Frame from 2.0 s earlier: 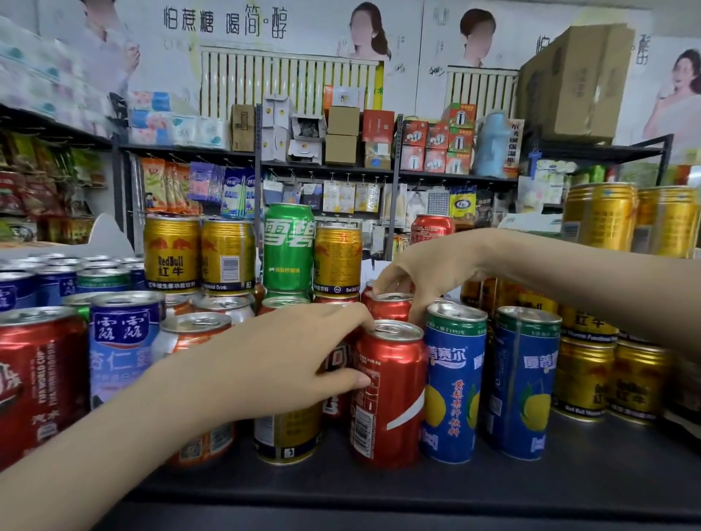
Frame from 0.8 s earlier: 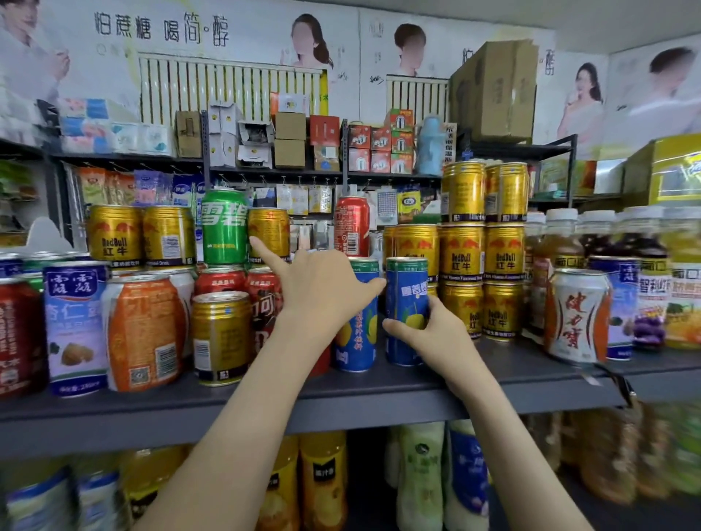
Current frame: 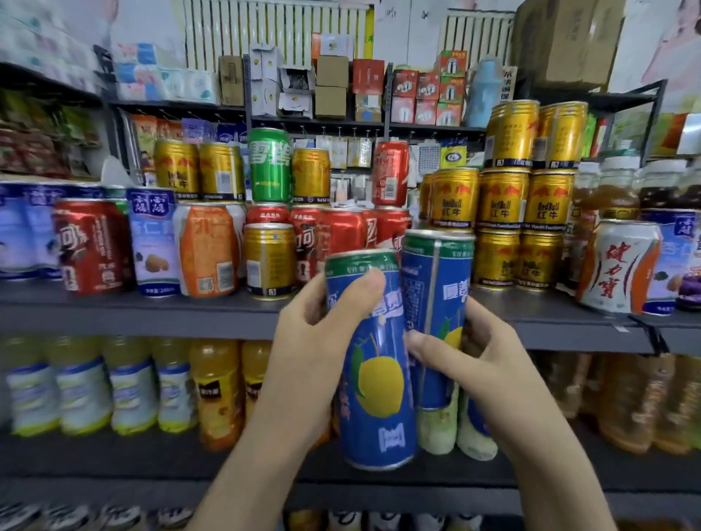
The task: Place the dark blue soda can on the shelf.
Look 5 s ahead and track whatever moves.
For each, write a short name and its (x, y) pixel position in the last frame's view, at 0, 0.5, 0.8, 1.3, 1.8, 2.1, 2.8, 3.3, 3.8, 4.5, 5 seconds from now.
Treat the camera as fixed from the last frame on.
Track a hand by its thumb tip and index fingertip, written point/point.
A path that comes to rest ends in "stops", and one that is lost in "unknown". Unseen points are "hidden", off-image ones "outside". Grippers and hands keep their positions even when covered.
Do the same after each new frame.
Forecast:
blue can with yellow fruit and green rim: (370, 359) (63, 518) outside outside outside outside outside outside outside outside (38, 414)
blue can with yellow fruit and green rim: (434, 317) (108, 496) outside outside outside outside outside outside outside outside (71, 416)
left hand: (404, 284)/(392, 285) (31, 441)/(91, 424) outside outside outside outside outside outside outside outside (34, 402)/(39, 380)
right hand: (410, 342)/(404, 305) (80, 508)/(101, 458) outside outside outside outside outside outside outside outside (42, 439)/(94, 399)

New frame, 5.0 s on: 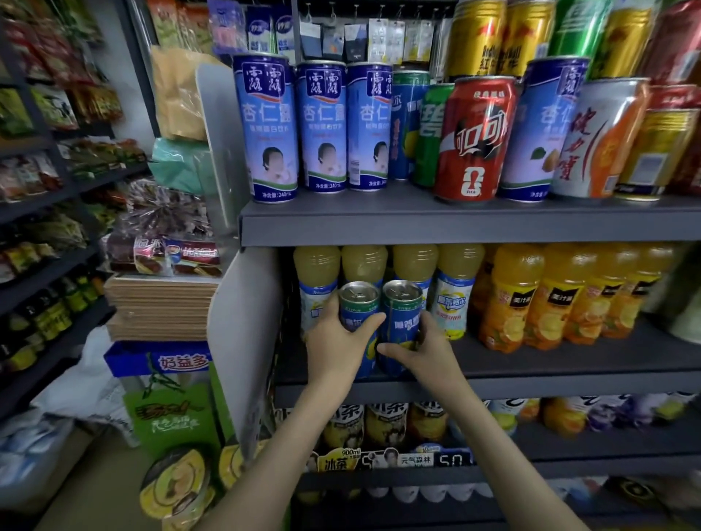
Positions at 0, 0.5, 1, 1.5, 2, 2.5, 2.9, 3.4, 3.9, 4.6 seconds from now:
blue can with yellow fruit and green rim: (359, 326) (361, 312) stops
blue can with yellow fruit and green rim: (400, 326) (399, 308) stops
light blue almond milk can with a portrait: (267, 128) (267, 128) (271, 135) (277, 133) (340, 137) (344, 137) (344, 137) (359, 141) stops
light blue almond milk can with a portrait: (322, 127) (322, 127) (321, 129) (333, 126) (396, 139) (407, 140) stops
light blue almond milk can with a portrait: hidden hidden hidden hidden (261, 94) (274, 123) (297, 128) (319, 133) stops
light blue almond milk can with almond picture: hidden hidden hidden hidden hidden hidden hidden (224, 48) (224, 48) (206, 65)
left hand: (381, 314)/(356, 295) (399, 310)/(374, 240) (302, 98)/(270, 51) (285, 93)/(246, 54) (352, 90)/(330, 43) (295, 82)/(261, 61) (320, 83)/(281, 58) (323, 109)/(333, 48) (280, 100)/(264, 29) (297, 93)/(259, 67)
right hand: (377, 347)/(396, 311) (398, 312)/(429, 255) (317, 94)/(321, 8) (302, 94)/(336, 39) (364, 107)/(385, 56) (391, 30)/(401, 10) (366, 48)/(367, 15) (354, 100)/(353, 67) (340, 90)/(342, 50) (361, 24)/(368, 35)

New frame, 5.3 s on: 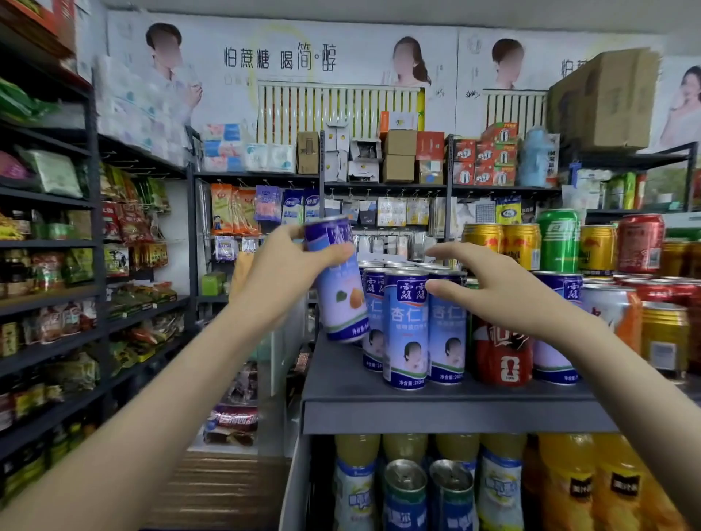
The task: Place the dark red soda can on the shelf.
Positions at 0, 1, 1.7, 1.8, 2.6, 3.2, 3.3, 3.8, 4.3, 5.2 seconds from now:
blue can with yellow fruit and green rim: hidden hidden hidden hidden hidden (441, 198) (430, 192) (379, 204) (370, 212) (339, 227)
light blue almond milk can with almond picture: (337, 279) (435, 214) (460, 210) (476, 207) (514, 178) (487, 184) (479, 192) (444, 224) (440, 235) (431, 268)
left hand: (352, 251)/(330, 234) (441, 196)/(424, 192) (468, 179)/(440, 170) (464, 186)/(436, 184) (460, 278)/(435, 276) (420, 174)/(415, 174) (408, 164)/(401, 164) (354, 176)/(346, 172) (348, 184)/(340, 180) (326, 204)/(320, 188)
right hand: (424, 279)/(420, 247) (455, 240)/(452, 223) (426, 226)/(437, 209) (439, 221)/(454, 198) (481, 185)/(486, 167) (465, 191)/(474, 161) (459, 197)/(473, 148) (425, 224)/(433, 191) (423, 234)/(421, 201) (428, 273)/(423, 263)

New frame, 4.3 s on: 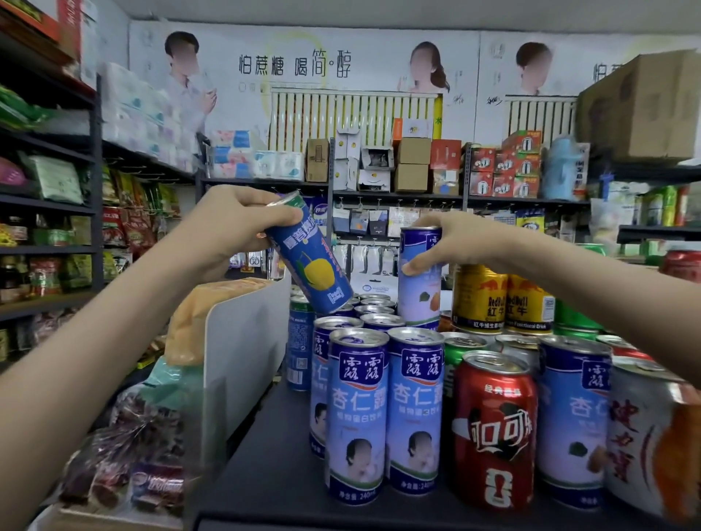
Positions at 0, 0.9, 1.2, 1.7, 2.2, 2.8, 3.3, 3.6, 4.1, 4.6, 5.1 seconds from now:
blue can with yellow fruit and green rim: hidden hidden hidden hidden outside outside outside outside outside (226, 501) (160, 426)
blue can with yellow fruit and green rim: hidden hidden hidden hidden outside outside outside outside outside outside (284, 380)
blue can with yellow fruit and green rim: (310, 254) (262, 276) (279, 269) (255, 273) (278, 363) (262, 403) (262, 403) (262, 403) (262, 403) (262, 403) hidden
light blue almond milk can with almond picture: (419, 277) (413, 314) (415, 315) (414, 319) hidden hidden hidden hidden hidden hidden hidden
left hand: (300, 211)/(293, 205) (270, 236)/(262, 216) (289, 233)/(277, 214) (258, 233)/(252, 221) (310, 324)/(291, 325) (305, 350)/(274, 301) outside outside outside outside (114, 501)/(111, 443)
right hand: (401, 273)/(406, 228) (407, 321)/(406, 303) (411, 321)/(398, 298) (407, 313)/(392, 292) (409, 282)/(393, 258) (355, 467)/(348, 397) outside outside outside outside (218, 413)/(261, 405)

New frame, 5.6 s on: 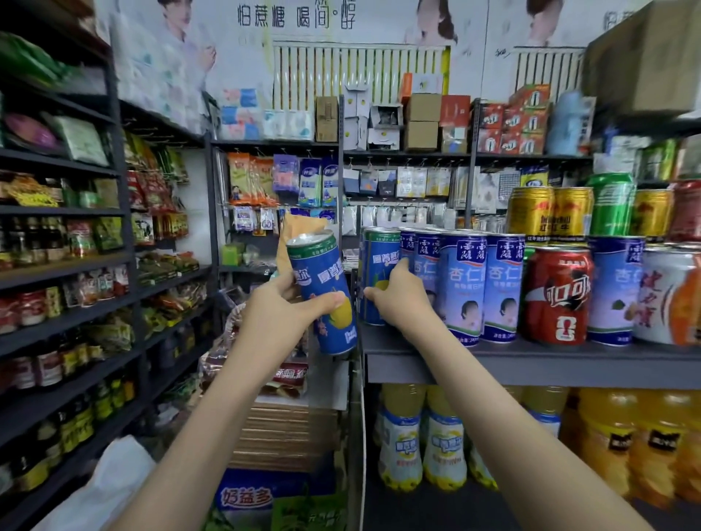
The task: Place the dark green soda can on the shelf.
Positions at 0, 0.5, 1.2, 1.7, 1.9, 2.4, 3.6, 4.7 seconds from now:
blue can with yellow fruit and green rim: (323, 293) (386, 288) (436, 287) stops
blue can with yellow fruit and green rim: (380, 276) (410, 269) hidden hidden hidden hidden hidden hidden
dark red cola can: (559, 296) (559, 296) (559, 296) (559, 296) (564, 292) (693, 316) outside outside
left hand: (341, 299)/(330, 272) (404, 293)/(394, 271) (519, 290)/(493, 220) (598, 295)/(574, 237) (599, 302)/(566, 240) outside (670, 268)/(666, 234) outside
right hand: (368, 286)/(403, 260) (458, 305)/(453, 273) (649, 345)/(651, 319) (700, 367)/(691, 338) (680, 355)/(676, 327) (700, 369)/outside outside outside

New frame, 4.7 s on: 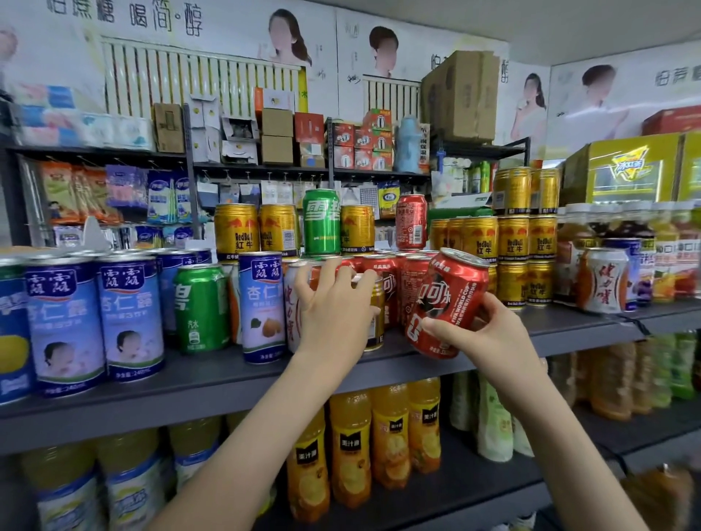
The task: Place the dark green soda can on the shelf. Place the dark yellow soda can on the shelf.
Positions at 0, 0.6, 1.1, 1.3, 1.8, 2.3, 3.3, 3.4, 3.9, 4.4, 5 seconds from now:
dark red cola can: (447, 303) (440, 307) (403, 307) (372, 304) (367, 302) stops
gold Red Bull can: (371, 312) (375, 308) (324, 280) (269, 279) (354, 314) (498, 291) (504, 293) (504, 293) (504, 293) (504, 293) hidden
left hand: (368, 322)/(362, 288) (403, 314)/(386, 270) (353, 286)/(325, 237) (290, 284)/(252, 236) (379, 319)/(355, 268) (458, 312)/(446, 251) (427, 350)/(426, 310) (418, 364)/(414, 324) (251, 438)/(257, 402) (66, 348)/(88, 304) (87, 308)/(97, 264)
right hand: (420, 322)/(450, 288) (415, 324)/(443, 293) (383, 331)/(417, 282) (354, 321)/(380, 284) (379, 316)/(377, 283) (482, 310)/(501, 288) (494, 321)/(506, 293) (463, 339)/(467, 311) (286, 408)/(289, 372) (202, 293)/(202, 251) (205, 325)/(211, 284)

